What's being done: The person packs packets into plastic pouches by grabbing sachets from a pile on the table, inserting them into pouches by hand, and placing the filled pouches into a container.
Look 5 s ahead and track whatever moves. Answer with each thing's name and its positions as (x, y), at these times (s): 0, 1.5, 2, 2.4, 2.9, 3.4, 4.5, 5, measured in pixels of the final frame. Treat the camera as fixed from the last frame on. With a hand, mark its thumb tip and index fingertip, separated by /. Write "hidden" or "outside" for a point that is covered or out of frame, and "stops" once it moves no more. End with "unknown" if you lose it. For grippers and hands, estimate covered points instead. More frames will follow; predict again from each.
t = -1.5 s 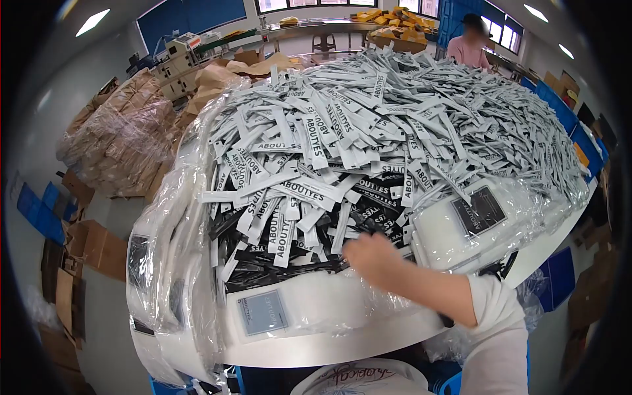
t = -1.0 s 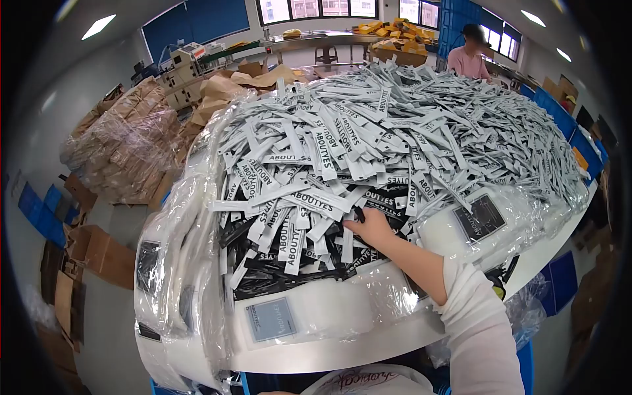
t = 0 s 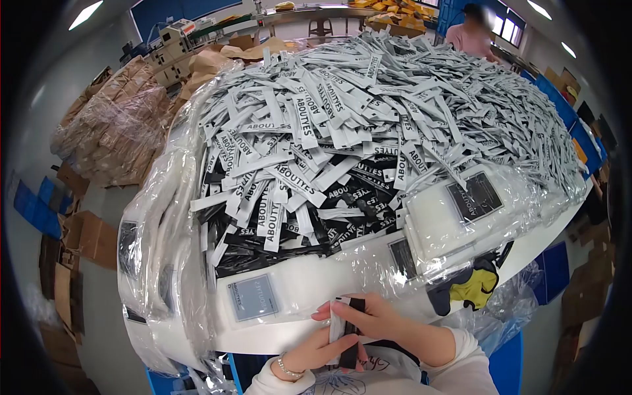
frosted plastic pouch with blue label: (281, 291) (283, 304) (317, 318) (326, 312) (321, 313) (323, 319) (295, 346) hidden
pair of black and white sachets: (346, 331) (401, 289) (354, 328) (336, 329) (342, 329) (351, 328) (305, 344) hidden
left hand: (352, 338)/(364, 341) (302, 326)/(298, 321) (337, 342)/(318, 312) (339, 345)/(328, 310) (345, 333)/(323, 301) (342, 336)/(312, 296) (289, 343)/(289, 333) (210, 390)/(210, 385)
right hand: (335, 303)/(322, 306) (388, 277)/(391, 279) (336, 335)/(343, 328) (331, 340)/(326, 322) (336, 321)/(324, 305) (342, 341)/(343, 315) (317, 341)/(309, 328) (331, 210)/(333, 198)

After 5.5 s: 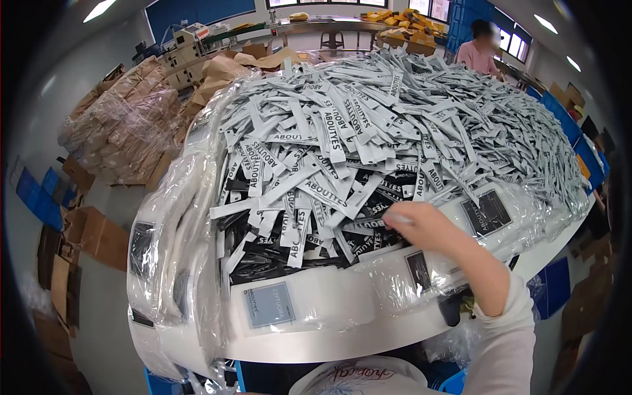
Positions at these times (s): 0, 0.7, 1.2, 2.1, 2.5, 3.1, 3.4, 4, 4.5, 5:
frosted plastic pouch with blue label: (301, 299) (301, 299) (304, 301) (292, 304) (325, 323) (322, 359) (329, 350) (340, 337) (341, 341) (347, 344)
pair of black and white sachets: (399, 220) (414, 291) (419, 294) (411, 287) (383, 311) (362, 351) (381, 319) (359, 333) (345, 337) (349, 345)
left hand: outside (330, 288)/(313, 270) (320, 293)/(311, 272) (276, 327)/(277, 314) (334, 347)/(339, 334) (346, 365)/(342, 331) (362, 355)/(329, 308) (362, 361)/(332, 304) (351, 351)/(333, 310) (342, 339)/(341, 330)
right hand: (397, 222)/(402, 220) (403, 287)/(411, 282) (402, 290)/(409, 289) (400, 283)/(402, 281) (365, 324)/(370, 321) (355, 353)/(357, 341) (396, 310)/(367, 318) (356, 340)/(357, 305) (359, 351)/(358, 342) (361, 339)/(357, 334)

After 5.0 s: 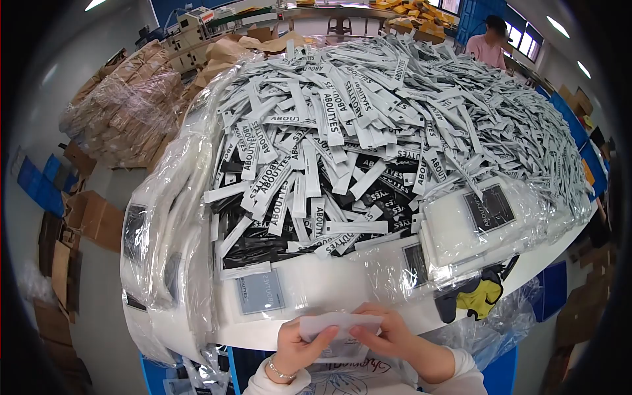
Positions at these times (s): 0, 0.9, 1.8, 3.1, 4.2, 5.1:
frosted plastic pouch with blue label: (293, 287) (293, 287) (293, 287) (300, 299) (313, 330) (326, 328)
pair of black and white sachets: hidden hidden (367, 243) (414, 290) (405, 305) (341, 326)
left hand: (331, 331)/(331, 321) (247, 378)/(243, 368) (251, 256)/(252, 246) (293, 326)/(295, 315) (340, 349)/(316, 300) (350, 357)/(326, 303)
right hand: (351, 333)/(347, 327) (381, 238)/(383, 228) (389, 238)/(390, 231) (398, 279)/(401, 280) (381, 323)/(368, 315) (352, 335)/(358, 306)

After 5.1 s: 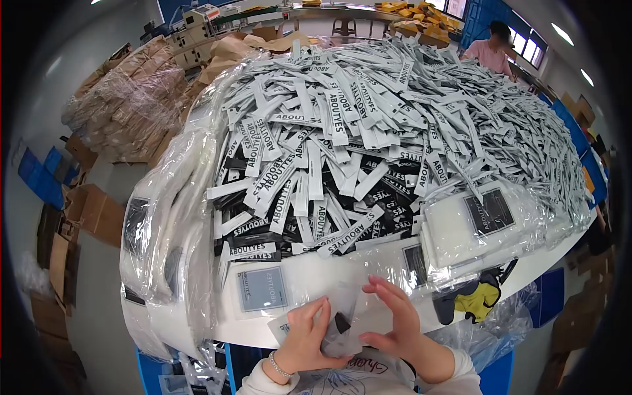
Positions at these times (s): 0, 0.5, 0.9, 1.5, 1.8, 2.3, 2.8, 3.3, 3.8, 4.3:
frosted plastic pouch with blue label: (326, 326) (325, 335) (330, 335) (328, 347) (301, 359) (180, 382) hidden hidden hidden hidden
pair of black and white sachets: (341, 324) (334, 332) (328, 335) (328, 347) hidden hidden hidden hidden hidden hidden
pair of black and white sachets: hidden hidden hidden hidden hidden hidden (253, 234) (319, 336) (349, 345) (430, 283)
left hand: (349, 356)/(327, 301) (349, 357)/(321, 297) (341, 351)/(332, 300) (320, 335)/(321, 325) (284, 357)/(285, 344) (211, 380)/(201, 367) (288, 362)/(290, 348) (308, 324)/(311, 313) (331, 365)/(340, 323) (290, 317)/(290, 301)
right hand: (352, 332)/(360, 304) (349, 337)/(349, 324) (350, 350)/(348, 343) (340, 337)/(338, 325) (306, 353)/(298, 342) (333, 252)/(330, 248) (275, 249)/(267, 235) (334, 330)/(313, 315) (394, 334)/(369, 329) (421, 274)/(428, 261)

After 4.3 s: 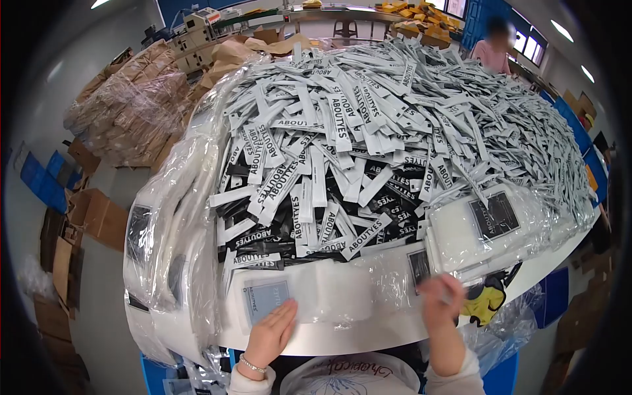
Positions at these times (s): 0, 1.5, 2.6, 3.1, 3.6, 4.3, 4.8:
frosted plastic pouch with blue label: (299, 296) (338, 336) (326, 316) (333, 327) (342, 335) (191, 386) hidden
pair of black and white sachets: (434, 289) (378, 340) hidden hidden hidden hidden hidden
left hand: (294, 324)/(295, 308) (342, 354)/(338, 313) (343, 354)/(329, 311) (343, 332)/(336, 315) (337, 330)/(339, 322) (215, 387)/(202, 372) (291, 360)/(290, 350)
right hand: (426, 281)/(433, 268) (364, 336)/(368, 335) (349, 351)/(351, 340) (361, 328)/(367, 302) (358, 330)/(356, 325) (354, 262)/(348, 255) (380, 213)/(378, 203)

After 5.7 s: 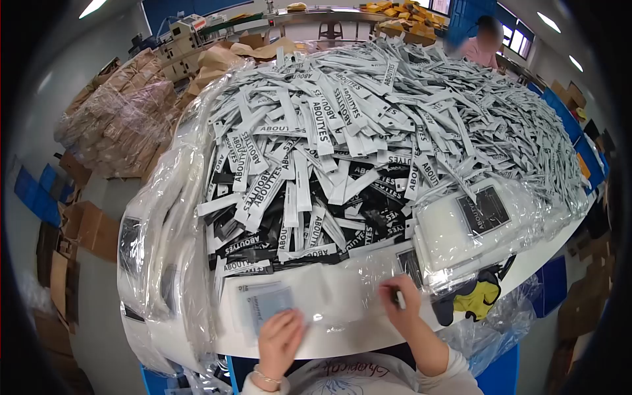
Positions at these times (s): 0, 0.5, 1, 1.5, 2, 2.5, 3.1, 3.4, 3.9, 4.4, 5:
frosted plastic pouch with blue label: (299, 303) (312, 326) (327, 338) (343, 351) (335, 347) (323, 341) (336, 341) (320, 355) hidden hidden hidden
pair of black and white sachets: (397, 296) (357, 326) (376, 331) (375, 316) (364, 323) (336, 341) (336, 346) hidden hidden hidden hidden
pair of black and white sachets: hidden hidden hidden hidden hidden hidden hidden hidden hidden (352, 199) (330, 355)
left hand: (302, 329)/(300, 319) (339, 339)/(328, 318) (331, 352)/(318, 314) (354, 364)/(334, 307) (358, 365)/(340, 307) (350, 360)/(328, 306) (333, 340)/(331, 331) (308, 349)/(310, 342) outside/(228, 384) (264, 392)/(263, 380) (333, 357)/(332, 333)
right hand: (384, 289)/(389, 285) (341, 332)/(343, 315) (358, 333)/(360, 325) (363, 317)/(345, 312) (350, 328)/(329, 319) (341, 353)/(345, 343) (348, 339)/(343, 327) (333, 344)/(324, 333) (376, 245)/(374, 241) (358, 214)/(357, 208) (322, 360)/(306, 345)

